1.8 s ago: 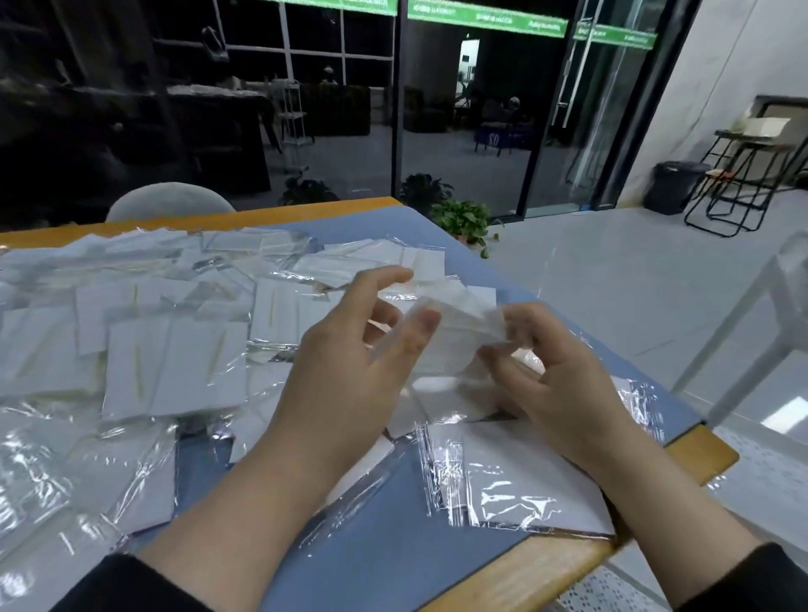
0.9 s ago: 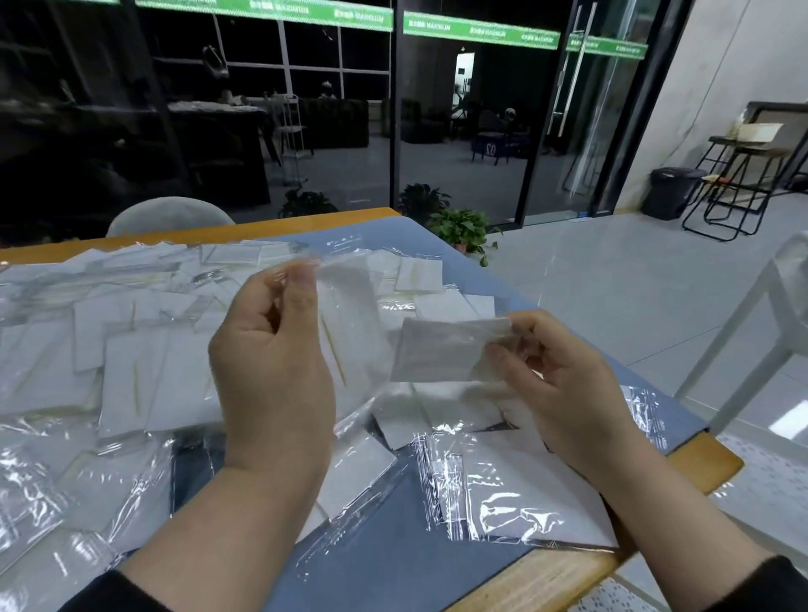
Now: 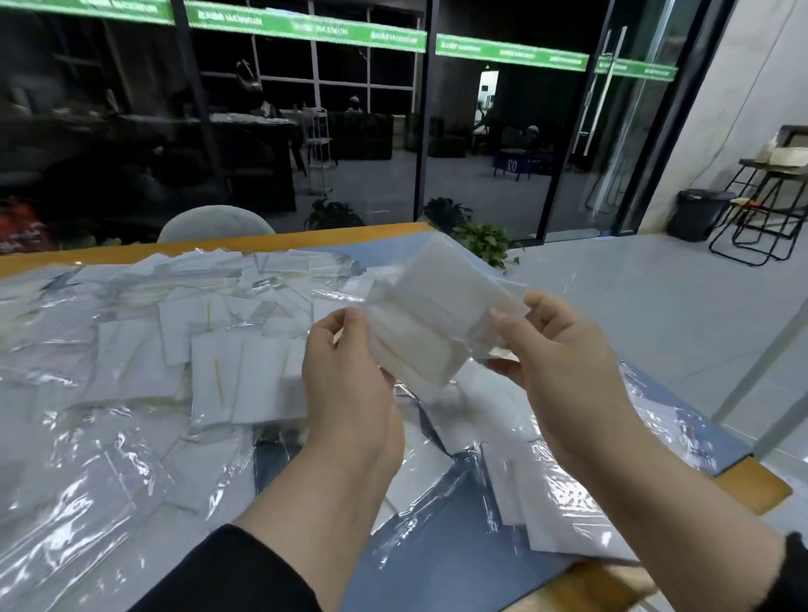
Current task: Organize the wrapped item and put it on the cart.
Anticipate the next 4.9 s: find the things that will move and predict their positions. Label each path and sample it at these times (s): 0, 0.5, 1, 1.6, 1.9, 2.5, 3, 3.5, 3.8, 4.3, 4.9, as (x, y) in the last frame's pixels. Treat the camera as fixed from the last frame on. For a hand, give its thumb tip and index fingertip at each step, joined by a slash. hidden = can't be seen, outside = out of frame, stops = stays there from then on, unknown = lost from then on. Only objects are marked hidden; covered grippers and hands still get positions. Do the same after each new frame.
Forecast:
stack of wrapped napkin packets: (429, 322) (418, 328) (495, 398) (473, 337) (474, 337) (461, 329) (464, 339) (483, 379) (503, 382) (521, 365) (500, 351)
wrapped white napkin packets: (562, 507) (562, 507) (562, 507) (554, 490) (550, 482) (557, 507) (555, 518) (502, 395) hidden hidden hidden
wrapped napkin and toothpick packet: hidden hidden hidden (596, 394) (596, 394) (596, 394) (596, 394) (596, 394) (596, 394) (596, 394) (597, 416)
left hand: (353, 311)/(365, 311) (348, 309)/(366, 301) (463, 315)/(478, 347) (445, 351)/(443, 353) (444, 356)/(449, 360) (438, 348)/(434, 311) (441, 350)/(441, 310) (452, 369)/(478, 350) (501, 355)/(492, 379) (490, 380)/(491, 374) (477, 360)/(481, 356)
right hand: (496, 314)/(486, 317) (443, 350)/(436, 345) (508, 392)/(513, 377) (598, 554)/(545, 429) (577, 529)/(531, 442) (560, 513)/(530, 455) (573, 556)/(581, 505) (535, 401)/(523, 386) (498, 414)/(510, 327) (538, 362)/(536, 328) (602, 435)/(612, 365)

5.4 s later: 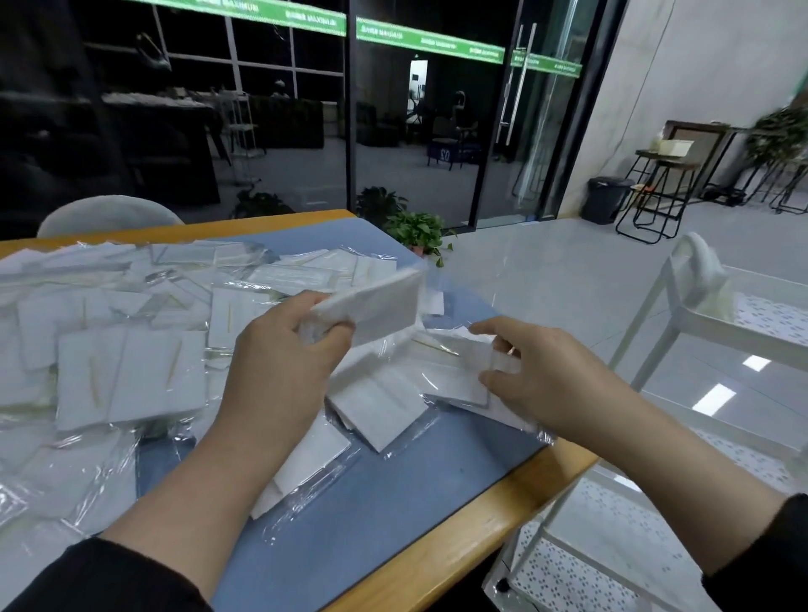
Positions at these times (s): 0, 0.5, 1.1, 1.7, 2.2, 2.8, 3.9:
stack of wrapped napkin packets: (369, 309) (378, 312) (424, 375) (402, 381) (414, 346) (359, 298) (359, 293)
wrapped napkin and toothpick packet: (454, 366) (463, 280) hidden hidden hidden hidden hidden
wrapped napkin and toothpick packet: hidden hidden hidden hidden hidden (458, 359) (473, 337)
left hand: (348, 319)/(349, 314) (350, 325)/(357, 305) (393, 373)/(396, 315) (361, 315)/(373, 347) (389, 367)/(388, 348) (341, 326)/(337, 319) (337, 322)/(333, 308)
right hand: (481, 367)/(466, 325) (499, 280)/(484, 249) (487, 321)/(457, 307) (439, 390)/(451, 325) (444, 340)/(433, 313) (439, 365)/(447, 311) (486, 334)/(474, 326)

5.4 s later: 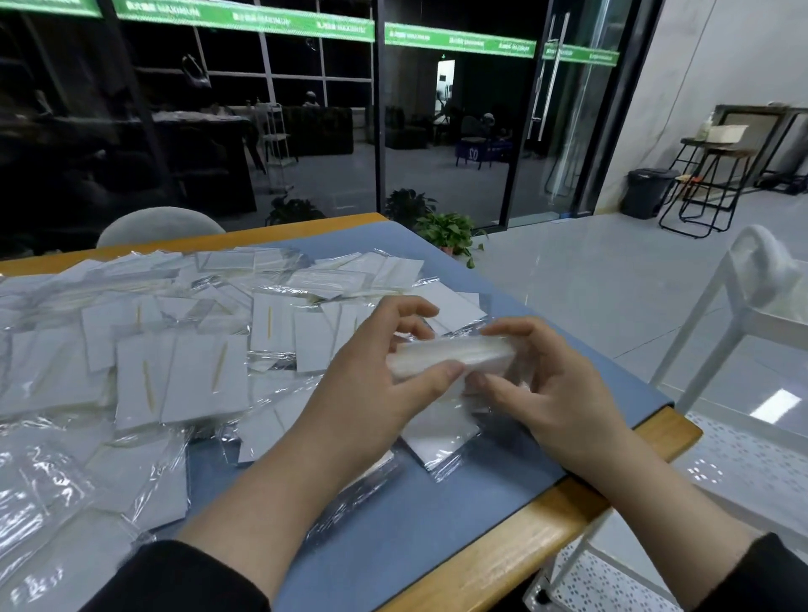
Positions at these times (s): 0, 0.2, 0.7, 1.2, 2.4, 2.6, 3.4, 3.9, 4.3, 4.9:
stack of wrapped napkin packets: (454, 361) (463, 380) (444, 353) (422, 361) (438, 355) (382, 280) (309, 322) stops
wrapped napkin and toothpick packet: (555, 381) (555, 381) (555, 381) (529, 376) hidden hidden hidden hidden hidden hidden
wrapped napkin and toothpick packet: hidden hidden hidden hidden (452, 374) (452, 374) (452, 374) (461, 374) (450, 369) (484, 359)
left hand: (461, 359)/(443, 314) (439, 322)/(454, 344) (411, 373)/(417, 355) (387, 374)/(395, 352) (413, 373)/(413, 343) (354, 313)/(356, 291) (277, 352)/(274, 316) (280, 356)/(278, 326) stops
right hand: (468, 377)/(483, 331) (460, 396)/(463, 357) (492, 350)/(498, 307) (522, 384)/(548, 368) (453, 360)/(467, 311) (472, 349)/(478, 310) (441, 374)/(464, 353) (425, 379)/(465, 328) (421, 374)/(453, 328) (491, 346)/(465, 267)

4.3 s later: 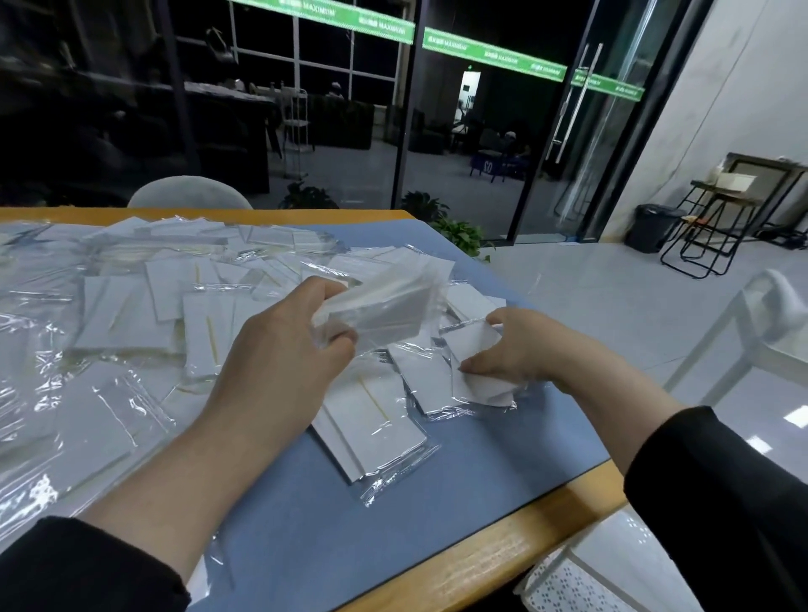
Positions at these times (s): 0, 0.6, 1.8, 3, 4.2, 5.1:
stack of wrapped napkin packets: (381, 305) (378, 302) (410, 371) (590, 380) (593, 388) (662, 360)
wrapped napkin and toothpick packet: (480, 363) (521, 356) hidden hidden hidden hidden
left hand: (350, 328)/(353, 304) (352, 325)/(354, 300) (390, 349)/(401, 338) (544, 314)/(543, 354) (553, 314)/(569, 344) (604, 352)/(619, 325)
right hand: (458, 363)/(487, 326) (532, 344)/(516, 269) (439, 382)/(478, 295) (581, 400)/(630, 312) (590, 401)/(598, 366) (687, 388)/(699, 353)

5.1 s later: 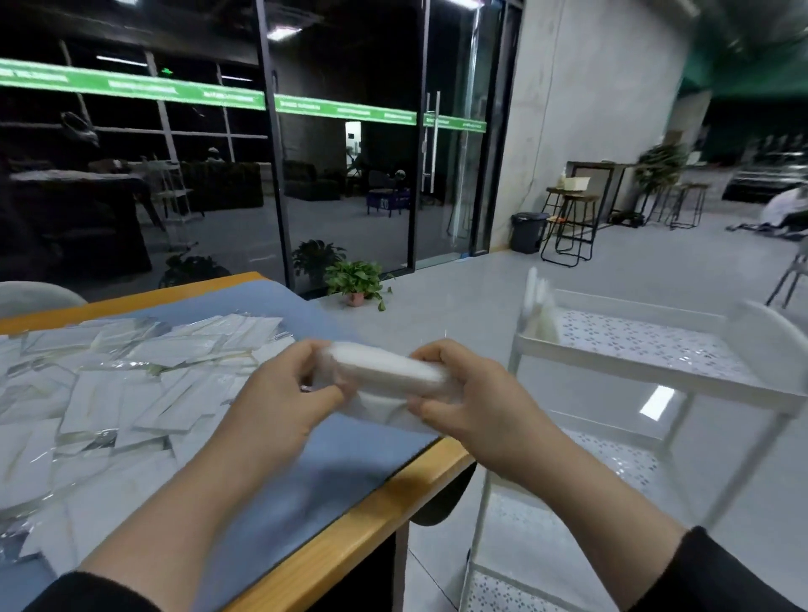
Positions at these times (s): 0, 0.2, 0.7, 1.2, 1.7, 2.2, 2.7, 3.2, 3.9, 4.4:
stack of wrapped napkin packets: (385, 382) (463, 357) (613, 302) (598, 312) (564, 307) (567, 306) (570, 307) (564, 305) hidden hidden
left hand: (348, 386)/(349, 360) (425, 353)/(428, 331) (572, 287)/(555, 246) (532, 279)/(529, 267) (534, 288)/(532, 278) (571, 326)/(554, 289) (576, 325)/(557, 288) (547, 278)/(535, 264) (152, 390)/(148, 361) (114, 423)/(110, 395)
right hand: (411, 401)/(408, 370) (478, 372)/(477, 332) (620, 303)/(634, 305) (596, 293)/(618, 287) (575, 274)/(582, 302) (579, 295)/(576, 313) (590, 294)/(587, 314) (603, 261)/(595, 265) (237, 349)/(243, 350) (165, 400)/(199, 365)

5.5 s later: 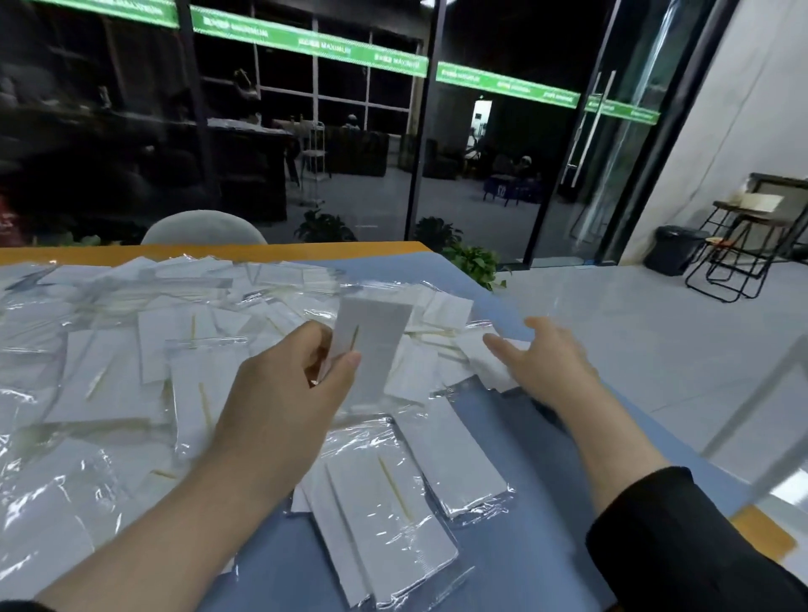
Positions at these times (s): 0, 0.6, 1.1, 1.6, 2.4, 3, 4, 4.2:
small bunch of wrapped napkin packets: (366, 351) (375, 319) (370, 328) (368, 322) (317, 308) (308, 333) (332, 298) (366, 291)
wrapped napkin and toothpick packet: (490, 356) (484, 343) (452, 307) hidden hidden hidden hidden hidden
wrapped napkin and toothpick packet: hidden hidden hidden hidden (439, 283) (389, 257) hidden hidden
left hand: (354, 352)/(343, 374) (360, 319)/(356, 337) (353, 325)/(365, 325) (378, 320)/(377, 336) (339, 317)/(343, 325) (292, 296)/(328, 320) (333, 274)/(336, 273) (293, 255)/(269, 246)
right hand: (486, 335)/(524, 324) (479, 361)/(493, 320) (463, 312)/(470, 265) (457, 284)/(453, 295) (456, 295)/(445, 275) (408, 304)/(397, 283) (365, 330)/(347, 309) (389, 316)/(376, 292)

